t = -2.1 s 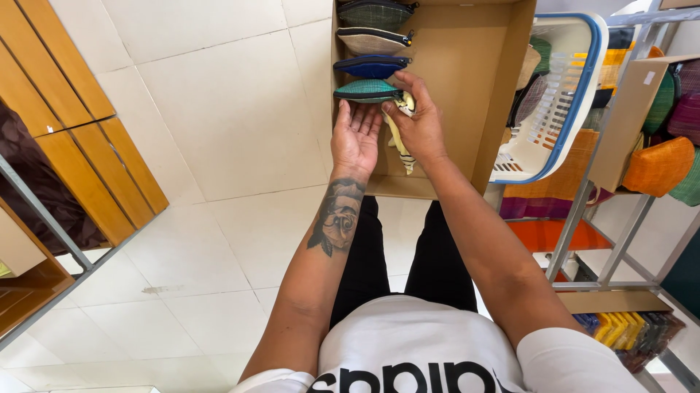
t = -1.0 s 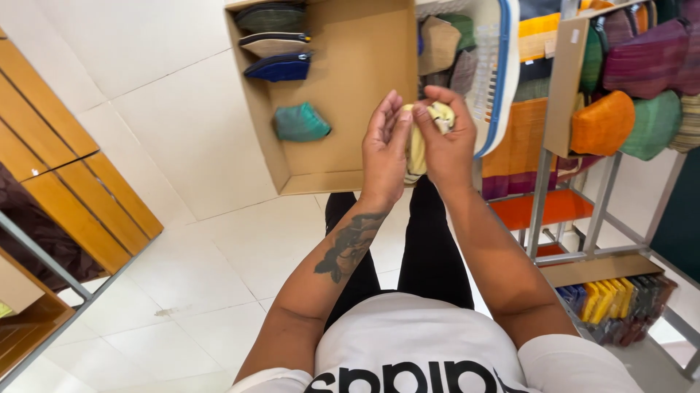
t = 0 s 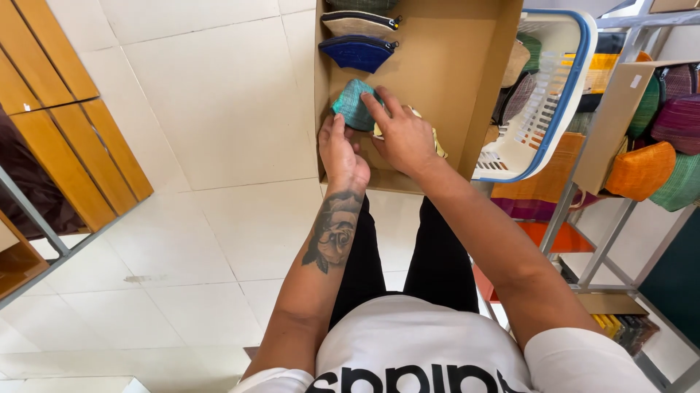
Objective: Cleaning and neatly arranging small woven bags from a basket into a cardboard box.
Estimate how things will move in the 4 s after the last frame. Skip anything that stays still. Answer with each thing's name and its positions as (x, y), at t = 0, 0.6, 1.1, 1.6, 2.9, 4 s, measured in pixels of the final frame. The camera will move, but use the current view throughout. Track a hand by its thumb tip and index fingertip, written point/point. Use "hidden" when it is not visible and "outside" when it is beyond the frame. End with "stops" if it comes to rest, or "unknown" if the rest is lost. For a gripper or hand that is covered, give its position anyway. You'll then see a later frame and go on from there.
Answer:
yellow cleaning cloth: (413, 122) (389, 99) (414, 102) (410, 115) (628, 123) (459, 144)
teal woven pouch: (358, 105) (351, 81) (357, 83) (360, 77) stops
pink-grey multicolor woven pouch: (520, 96) (520, 96) (520, 96) (520, 96) (510, 92) (414, 114)
left hand: (338, 109)/(330, 112) (348, 93)/(351, 86) (348, 88)/(364, 90) (350, 91)/(352, 99) (509, 108)/(496, 110) (417, 129)/(408, 132)
right hand: (375, 139)/(367, 95) (388, 107)/(375, 76) (402, 84)/(406, 49) (413, 129)/(402, 95) (625, 120)/(648, 108) (437, 154)/(445, 109)

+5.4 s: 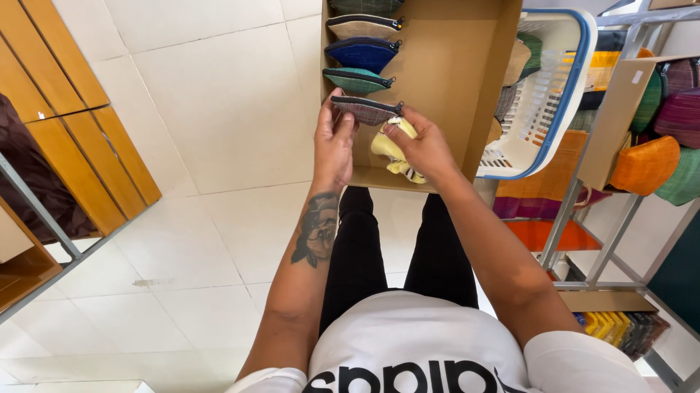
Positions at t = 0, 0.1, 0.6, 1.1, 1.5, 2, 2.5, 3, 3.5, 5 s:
yellow cleaning cloth: (396, 147) (391, 144) (384, 131) (387, 136) (415, 137) (527, 103) (515, 90) (539, 153) (512, 124) (390, 154)
pink-grey multicolor woven pouch: (366, 110) (364, 109) (358, 108) (357, 107) (346, 100) stops
beige woven pouch: (517, 61) (517, 61) (517, 61) (517, 61) (517, 61) (517, 61) (525, 54) (532, 86) (454, 129) (349, 119)
left hand: (352, 116)/(338, 89) (359, 109)/(337, 89) (357, 99)/(348, 101) (354, 94)/(346, 100) (394, 118)/(369, 115) (546, 117)/(525, 85) (549, 99)/(524, 75) (522, 98)/(509, 71) (446, 139)/(443, 109) (361, 148)/(322, 129)
right hand: (381, 130)/(388, 112) (374, 126)/(384, 110) (378, 118)/(381, 95) (381, 125)/(388, 102) (411, 127)/(420, 109) (536, 94)/(546, 59) (522, 84)/(517, 65) (546, 138)/(550, 110) (516, 121)/(522, 83) (381, 136)/(386, 110)

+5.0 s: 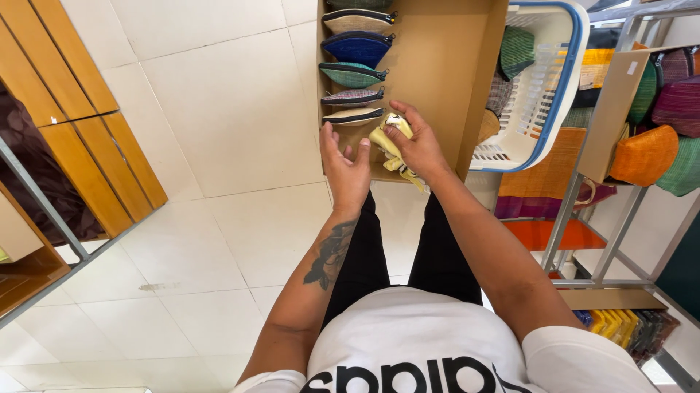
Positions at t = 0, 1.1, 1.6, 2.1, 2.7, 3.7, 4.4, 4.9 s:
yellow cleaning cloth: (395, 147) (528, 78) (541, 93) (573, 153) (517, 108) (404, 170) (397, 156) (394, 161)
green woven pouch: (515, 51) (515, 51) (531, 56) (534, 107) (432, 114) (368, 143) (361, 139) (355, 135)
left hand: (366, 143)/(326, 124) (545, 93)/(530, 62) (530, 95)/(533, 60) (558, 130)/(560, 82) (430, 120)/(417, 104) (358, 157)/(337, 133) (357, 143)/(332, 145) (344, 137)/(346, 140)
right hand: (385, 130)/(390, 103) (534, 74)/(535, 49) (555, 83)/(547, 74) (598, 128)/(581, 117) (517, 104)/(526, 80) (394, 156)/(392, 141) (395, 144)/(388, 132) (390, 152)/(377, 135)

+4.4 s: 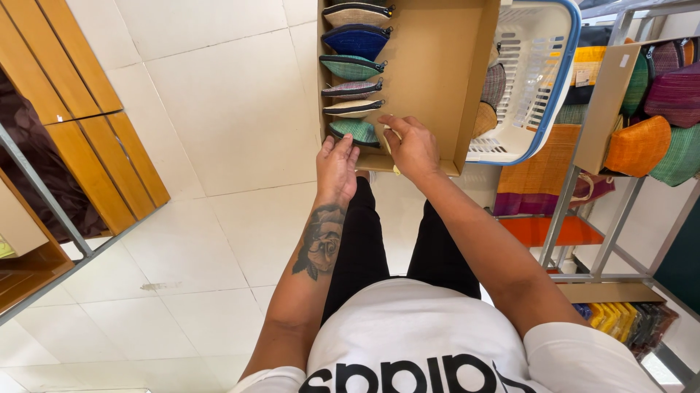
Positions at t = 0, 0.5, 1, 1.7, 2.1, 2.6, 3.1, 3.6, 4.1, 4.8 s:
yellow cleaning cloth: (389, 146) (386, 150) (401, 148) (417, 146) (416, 149) (513, 132) (474, 126) (583, 117) (527, 126) (426, 137)
tan-orange woven pouch: (485, 119) (485, 119) (485, 119) (485, 119) (485, 119) (503, 113) (523, 107) (547, 100) (438, 112) (399, 134)
left hand: (349, 134)/(325, 137) (336, 128)/(339, 133) (344, 125)/(348, 137) (361, 132)/(342, 135) (371, 140)/(351, 141) (512, 127)/(509, 99) (509, 125)/(498, 95) (537, 103)/(538, 86) (413, 114)/(411, 91) (353, 160)/(343, 126)
right hand: (387, 134)/(380, 123) (381, 142)/(369, 125) (396, 140)/(388, 120) (415, 136)/(412, 110) (415, 138)/(411, 112) (506, 115)/(517, 93) (477, 122)/(483, 104) (584, 109)/(583, 79) (524, 116)/(509, 86) (419, 140)/(421, 125)

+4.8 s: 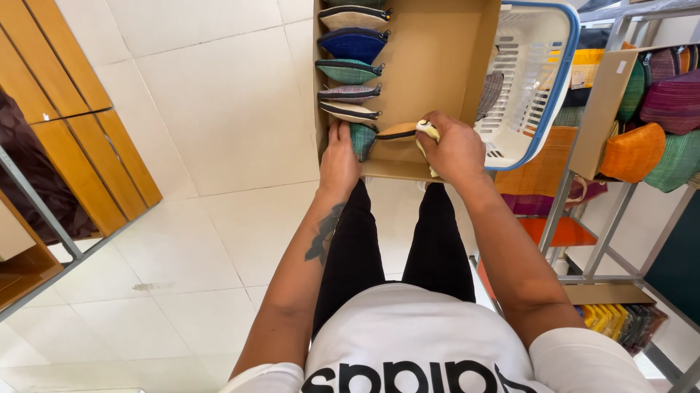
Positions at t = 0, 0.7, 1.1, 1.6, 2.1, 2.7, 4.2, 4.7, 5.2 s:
yellow cleaning cloth: (428, 134) (417, 144) (384, 147) (380, 145) (402, 136) (516, 113) (572, 126) (459, 181) (438, 130)
green woven pouch: (361, 140) (362, 129) (352, 125) stops
tan-orange woven pouch: (400, 131) (391, 144) (365, 143) (361, 142) (349, 142) (334, 141) (334, 141) (334, 141) hidden
blue striped woven pouch: (475, 34) (475, 34) (475, 34) (475, 34) (475, 34) (475, 34) (562, 51) (416, 124) (363, 136)
left hand: (354, 157)/(344, 122) (351, 138)/(351, 124) (352, 133)/(351, 119) (347, 136)/(343, 114) (372, 131)/(369, 109) (502, 108)/(521, 79) (512, 74)/(499, 37) (424, 145)/(418, 74) (350, 126)/(354, 105)
right hand: (421, 137)/(423, 122) (421, 153)/(416, 136) (383, 158)/(379, 140) (379, 157)/(382, 134) (393, 145)/(404, 122) (516, 100)/(534, 73) (573, 115)/(582, 70) (468, 191)/(438, 184) (444, 126)/(425, 96)

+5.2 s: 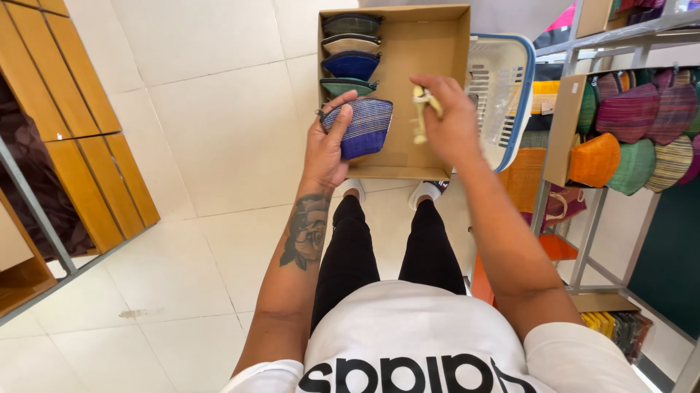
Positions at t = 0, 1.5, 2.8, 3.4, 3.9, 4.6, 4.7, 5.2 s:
yellow cleaning cloth: (423, 111) (395, 177) hidden (399, 185) (402, 178) (453, 145) (473, 140) (463, 141)
blue striped woven pouch: (359, 127) (366, 163) (363, 160) (361, 162) (357, 155) stops
left hand: (348, 109)/(351, 93) (365, 173)/(370, 151) (344, 153)/(341, 148) (346, 156)/(340, 146) (342, 153)/(330, 133) (444, 131)/(455, 104) (463, 132)/(476, 105) (463, 137)/(473, 98)
right hand: (428, 110)/(411, 81) (387, 166)/(384, 158) (378, 165)/(375, 153) (379, 162)/(380, 158) (381, 158)/(387, 154) (450, 125)/(452, 111) (472, 118)/(478, 108) (452, 129)/(455, 109)

